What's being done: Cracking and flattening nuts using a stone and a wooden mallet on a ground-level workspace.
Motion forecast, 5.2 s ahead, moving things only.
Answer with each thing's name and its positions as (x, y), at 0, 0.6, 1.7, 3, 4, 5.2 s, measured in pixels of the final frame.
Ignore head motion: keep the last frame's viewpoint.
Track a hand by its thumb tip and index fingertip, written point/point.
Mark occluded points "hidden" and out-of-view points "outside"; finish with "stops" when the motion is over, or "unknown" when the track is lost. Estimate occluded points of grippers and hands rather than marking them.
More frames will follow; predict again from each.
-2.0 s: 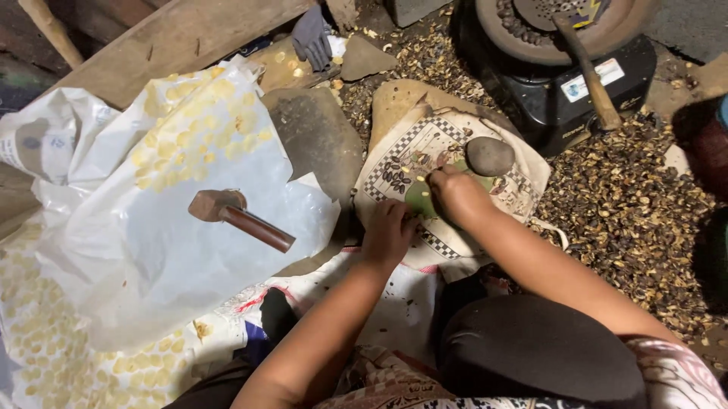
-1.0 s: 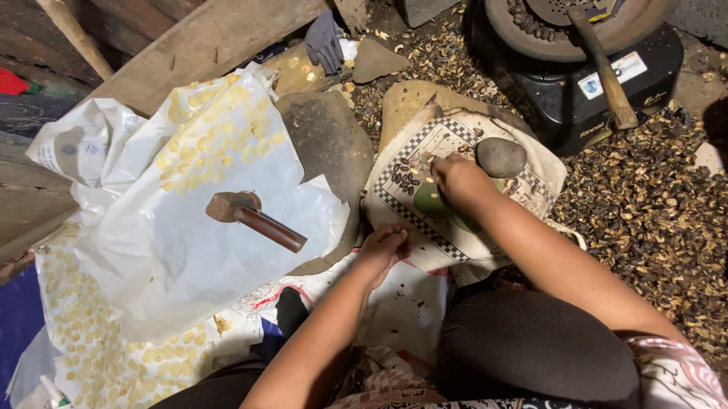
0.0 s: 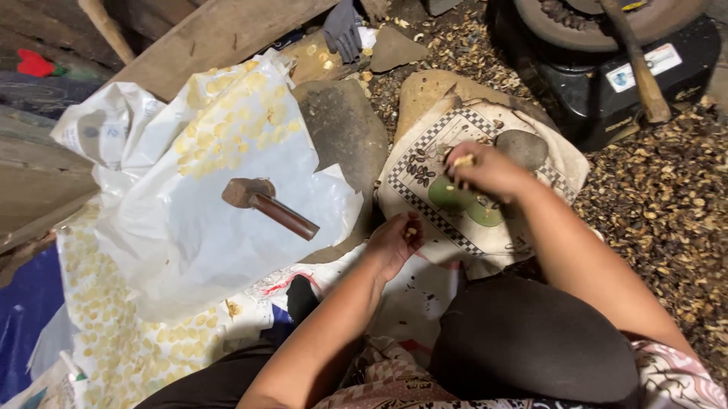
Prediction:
mallet with brown wooden handle: (264, 203) (264, 203) (244, 202) (237, 152) (226, 154) (127, 132)
left hand: (403, 215)/(416, 216) (404, 206)/(419, 205) (245, 200)/(246, 188) (252, 167)/(248, 162) (245, 175)/(240, 169) (231, 178)/(223, 178)
right hand: (453, 169)/(449, 165) (408, 214)/(400, 204) (267, 213)/(284, 193) (264, 156)/(275, 141) (255, 161)/(264, 149) (162, 145)/(176, 136)

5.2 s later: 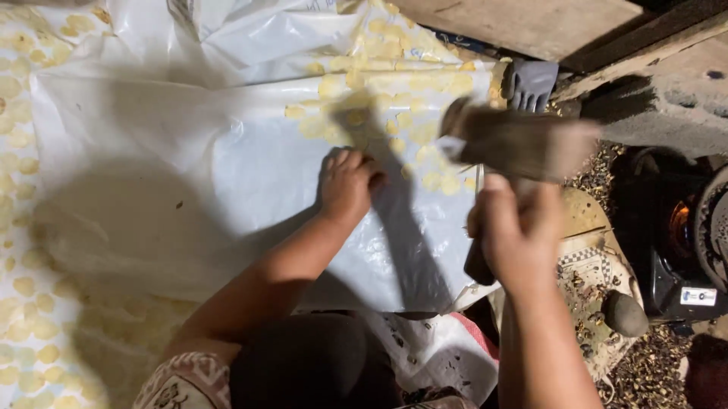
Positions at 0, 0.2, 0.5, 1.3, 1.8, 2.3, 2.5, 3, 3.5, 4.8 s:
mallet with brown wooden handle: (514, 159) (547, 156) (418, 164) (425, 169) (441, 158) (442, 139) (496, 113) (400, 128) (442, 115) (338, 130)
left hand: (383, 176)/(377, 169) (394, 180)/(391, 170) (361, 170)/(360, 167) (351, 182)/(349, 174) (369, 175)/(364, 168) (350, 159)/(350, 138) (361, 159)/(355, 128) (329, 184)/(336, 174) (340, 153)/(332, 124) (293, 192)/(290, 180)
right hand: (485, 177)/(492, 172) (490, 177)/(485, 176) (407, 185)/(433, 177) (420, 178)/(445, 164) (422, 177)/(438, 161) (424, 167)/(438, 160) (437, 150)/(440, 145) (388, 158)/(413, 143) (405, 152)/(426, 125) (334, 154)/(354, 135)

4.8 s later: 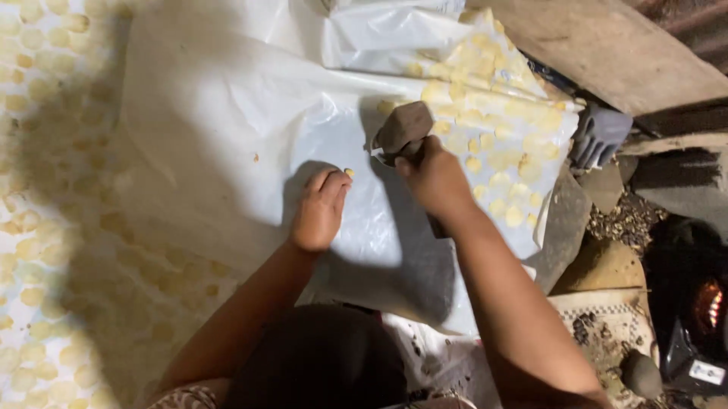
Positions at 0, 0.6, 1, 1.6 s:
mallet with brown wooden handle: (407, 136) (465, 129) (400, 175) (404, 163)
left hand: (347, 187)/(348, 175) (376, 178)/(369, 173) (352, 173)/(351, 160) (353, 170)/(360, 162)
right hand: (398, 160)/(421, 145) (449, 165)/(459, 161) (395, 197)/(417, 184) (397, 180)/(419, 174)

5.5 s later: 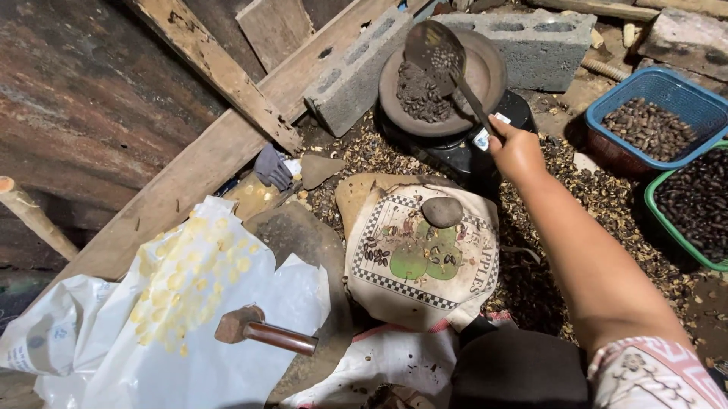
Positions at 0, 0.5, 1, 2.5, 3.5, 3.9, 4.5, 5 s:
round grey stone: (441, 211) (441, 211) (413, 221) (400, 253) (416, 249) (412, 252) (396, 246) (403, 247)
slotted metal ladle with wooden handle: (460, 82) (472, 86) (448, 119) stops
right hand: (490, 141)/(491, 120) (507, 137)/(498, 116) (418, 214)/(409, 207) (384, 259)/(375, 238) (394, 256)/(398, 235) (393, 259)/(397, 238) (379, 253)/(375, 227) (385, 260)/(384, 237)

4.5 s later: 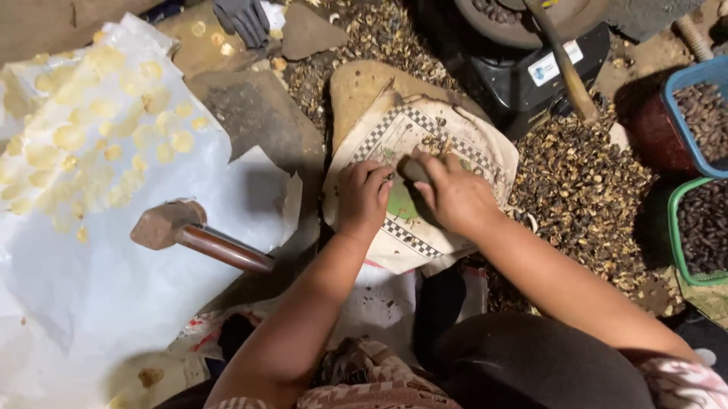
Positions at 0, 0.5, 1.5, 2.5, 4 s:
round grey stone: (416, 172) (422, 175) (420, 169) (431, 164) (420, 162)
left hand: (390, 182)/(390, 169) (400, 185)/(397, 175) (396, 185)/(390, 171) (374, 185)/(381, 171) (389, 179)/(388, 171)
right hand: (417, 184)/(421, 149) (419, 194)/(425, 164) (418, 192)/(423, 164) (424, 178)/(432, 150) (414, 177)/(421, 150)

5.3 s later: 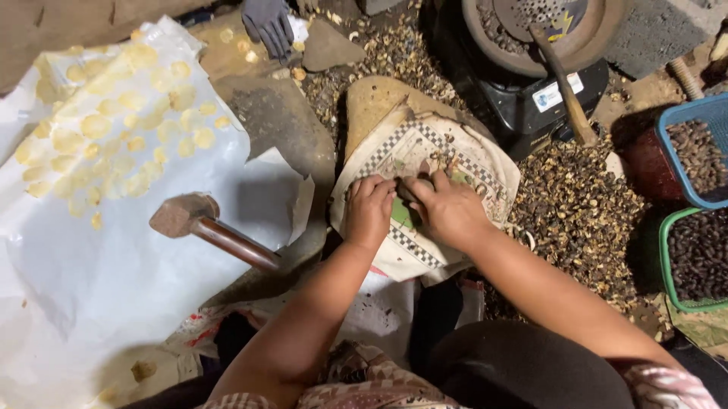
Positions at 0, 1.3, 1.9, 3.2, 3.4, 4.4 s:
round grey stone: (411, 190) (405, 179) (398, 192) (403, 184) (400, 189) (414, 172)
left hand: (393, 194)/(394, 183) (389, 203)/(389, 195) (382, 206)/(379, 188) (376, 201)/(378, 190) (375, 199)/(376, 189) (385, 197)/(386, 191)
right hand: (414, 202)/(412, 175) (406, 191)/(409, 167) (400, 205)/(397, 176) (402, 192)/(413, 173) (404, 205)/(405, 180) (414, 181)/(421, 158)

